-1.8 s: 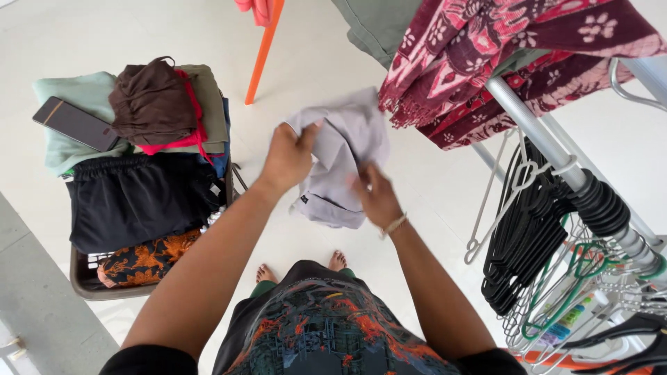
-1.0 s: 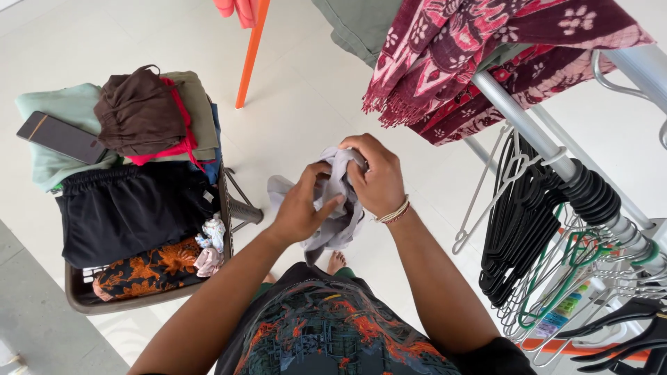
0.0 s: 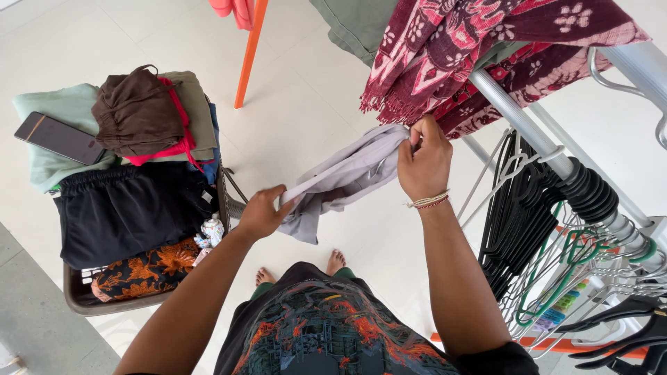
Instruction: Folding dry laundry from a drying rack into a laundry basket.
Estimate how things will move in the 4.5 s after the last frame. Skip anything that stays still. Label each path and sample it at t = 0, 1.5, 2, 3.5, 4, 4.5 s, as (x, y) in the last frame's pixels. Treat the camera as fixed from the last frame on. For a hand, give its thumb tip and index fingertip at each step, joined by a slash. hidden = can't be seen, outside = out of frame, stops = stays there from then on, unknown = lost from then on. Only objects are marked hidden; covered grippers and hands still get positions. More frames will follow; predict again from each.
light grey shorts: (344, 177) (324, 175) (321, 180) (318, 167) (312, 174) (306, 176)
left hand: (295, 202)/(284, 197) (221, 157)/(228, 164) (206, 159)/(217, 165) (200, 141)/(203, 133) (211, 111)/(206, 108) (217, 113)/(212, 110)
right hand: (409, 141)/(415, 140) (420, 158)/(400, 137) (428, 149)/(419, 152) (431, 151)/(437, 149) (428, 178)/(395, 173) (398, 184)/(392, 174)

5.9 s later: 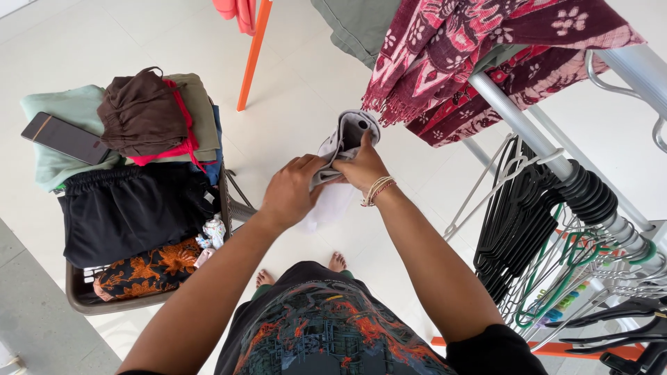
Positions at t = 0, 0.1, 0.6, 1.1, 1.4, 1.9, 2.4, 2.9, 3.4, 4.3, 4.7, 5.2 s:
light grey shorts: (336, 172) (327, 175) (294, 187) (302, 180) (315, 177) (310, 170) (308, 180) (306, 178) (302, 194) (299, 210) (304, 205) (295, 177)
left hand: (323, 187)/(322, 163) (306, 183)/(313, 161) (244, 174)/(251, 155) (241, 172)/(246, 150) (254, 176)/(265, 154) (255, 161)/(267, 140) (251, 164)/(248, 137) (251, 177)/(250, 160) (250, 198)/(249, 183) (252, 197)/(258, 201) (250, 185)/(253, 187) (248, 187)/(245, 174)
right hand: (337, 164)/(368, 133) (329, 165)/(357, 139) (341, 171)/(354, 165) (347, 159)/(350, 147) (362, 168)/(362, 157) (375, 159)/(368, 146) (358, 163)/(362, 132) (357, 164)/(359, 145) (345, 188)/(347, 172) (347, 178)/(347, 180) (347, 183)/(353, 164) (348, 174)/(361, 151)

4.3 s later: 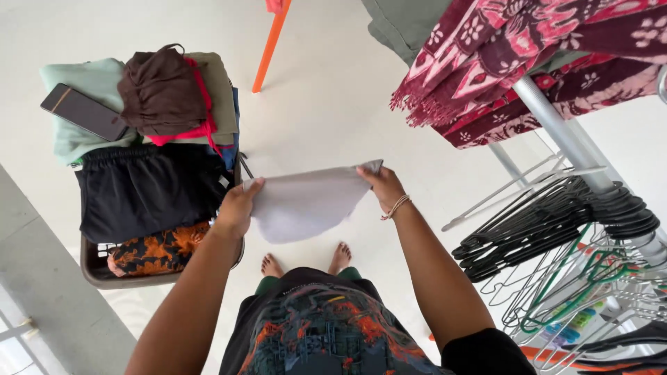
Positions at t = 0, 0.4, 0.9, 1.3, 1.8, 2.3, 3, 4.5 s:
light grey shorts: (307, 201) (313, 196) (307, 167) (310, 191) (305, 147) (202, 194) (150, 241) (101, 238)
left hand: (261, 183)/(267, 188) (260, 171)/(262, 174) (259, 174)/(255, 160) (257, 174)/(253, 163) (247, 128)/(248, 106) (111, 263)/(113, 240) (74, 280)/(78, 246) outside
right hand: (359, 171)/(359, 174) (360, 177)/(367, 157) (362, 168)/(377, 145) (359, 171)/(363, 156) (376, 142)/(387, 126) (263, 264)/(268, 241) (236, 267)/(239, 235) (99, 333)/(113, 324)

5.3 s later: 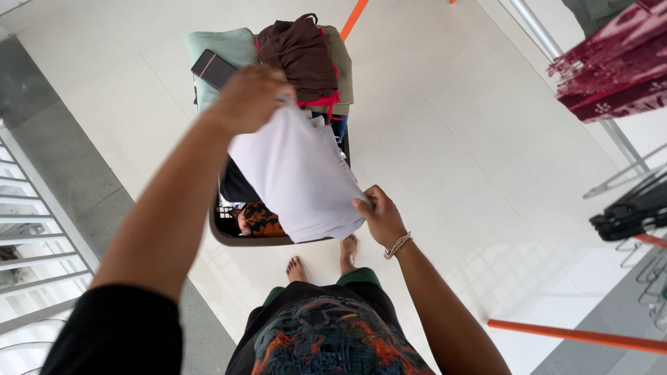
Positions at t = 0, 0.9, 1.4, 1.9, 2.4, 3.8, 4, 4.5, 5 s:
light grey shorts: (297, 177) (316, 179) (342, 181) (344, 209) (336, 208) (279, 165) (281, 159) (285, 156) (288, 156)
left hand: (281, 108)/(287, 105) (301, 186)/(285, 189) (314, 180)/(314, 191) (298, 204)/(312, 208) (267, 216)/(295, 211) (228, 158)/(215, 154) (228, 148)/(218, 140) (236, 148)/(211, 133) (284, 186)/(259, 151)
right hand: (353, 203)/(361, 206) (348, 161)/(356, 156) (367, 169)/(370, 167) (377, 195)/(367, 188) (366, 181)/(358, 171) (317, 161)/(340, 136) (322, 157)/(338, 142) (318, 152)/(331, 120) (309, 181)/(313, 147)

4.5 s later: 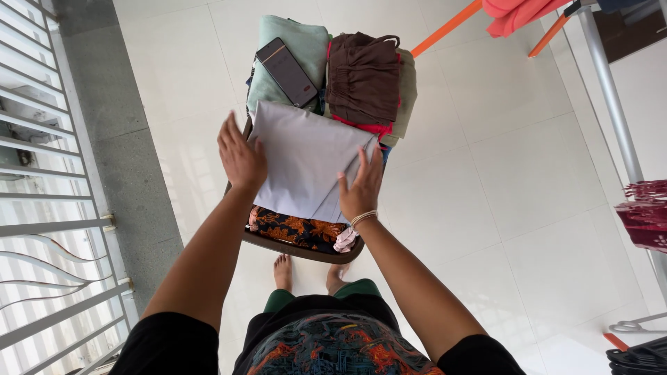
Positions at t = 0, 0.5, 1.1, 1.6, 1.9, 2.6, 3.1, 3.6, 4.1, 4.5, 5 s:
maroon and pink patterned cloth: (645, 214) (645, 214) (645, 214) (645, 214) outside outside (642, 205) (653, 259) (488, 260) (483, 246) (502, 243)
left hand: (265, 140)/(246, 118) (298, 196)/(286, 154) (405, 278)/(417, 247) (586, 321)/(608, 299) outside outside (643, 304)/outside outside (604, 299)/(622, 280) (567, 269)/(569, 247) (542, 218)/(530, 224)
right hand: (342, 174)/(366, 150) (323, 198)/(339, 167) (428, 286)/(455, 265) (599, 338)/(628, 322) outside outside outside outside (539, 310)/(536, 288) (596, 301)/(610, 288) (628, 305)/(649, 307)

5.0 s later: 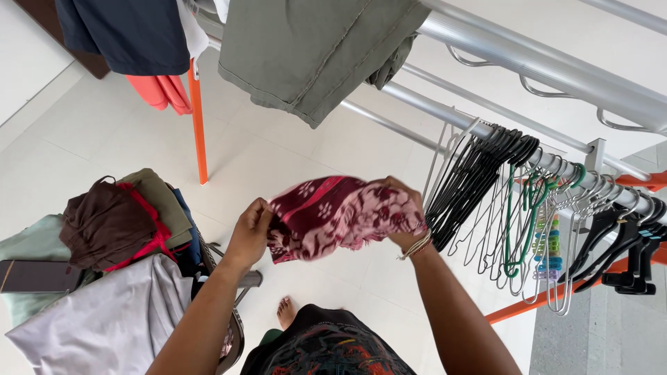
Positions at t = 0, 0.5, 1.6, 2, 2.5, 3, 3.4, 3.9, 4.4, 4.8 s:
maroon and pink patterned cloth: (339, 217) (352, 213) (331, 187) (285, 177) (286, 207) (272, 212) (290, 205) (297, 190) (275, 191) (250, 203)
left hand: (272, 207)/(278, 215) (284, 216)/(274, 212) (257, 179)/(263, 181) (256, 153)/(244, 126) (253, 176)/(266, 142) (240, 181)/(263, 148) (221, 168)/(245, 146) (251, 157)/(250, 134) (228, 158)/(223, 136) (204, 170)/(199, 144)
right hand: (368, 206)/(373, 196) (391, 181)/(399, 165) (399, 190)/(403, 185) (327, 262)/(332, 255) (331, 192)/(334, 178) (314, 198)/(310, 194) (340, 180)/(334, 176) (340, 173)/(341, 162) (320, 165)/(316, 159) (300, 173)/(296, 164)

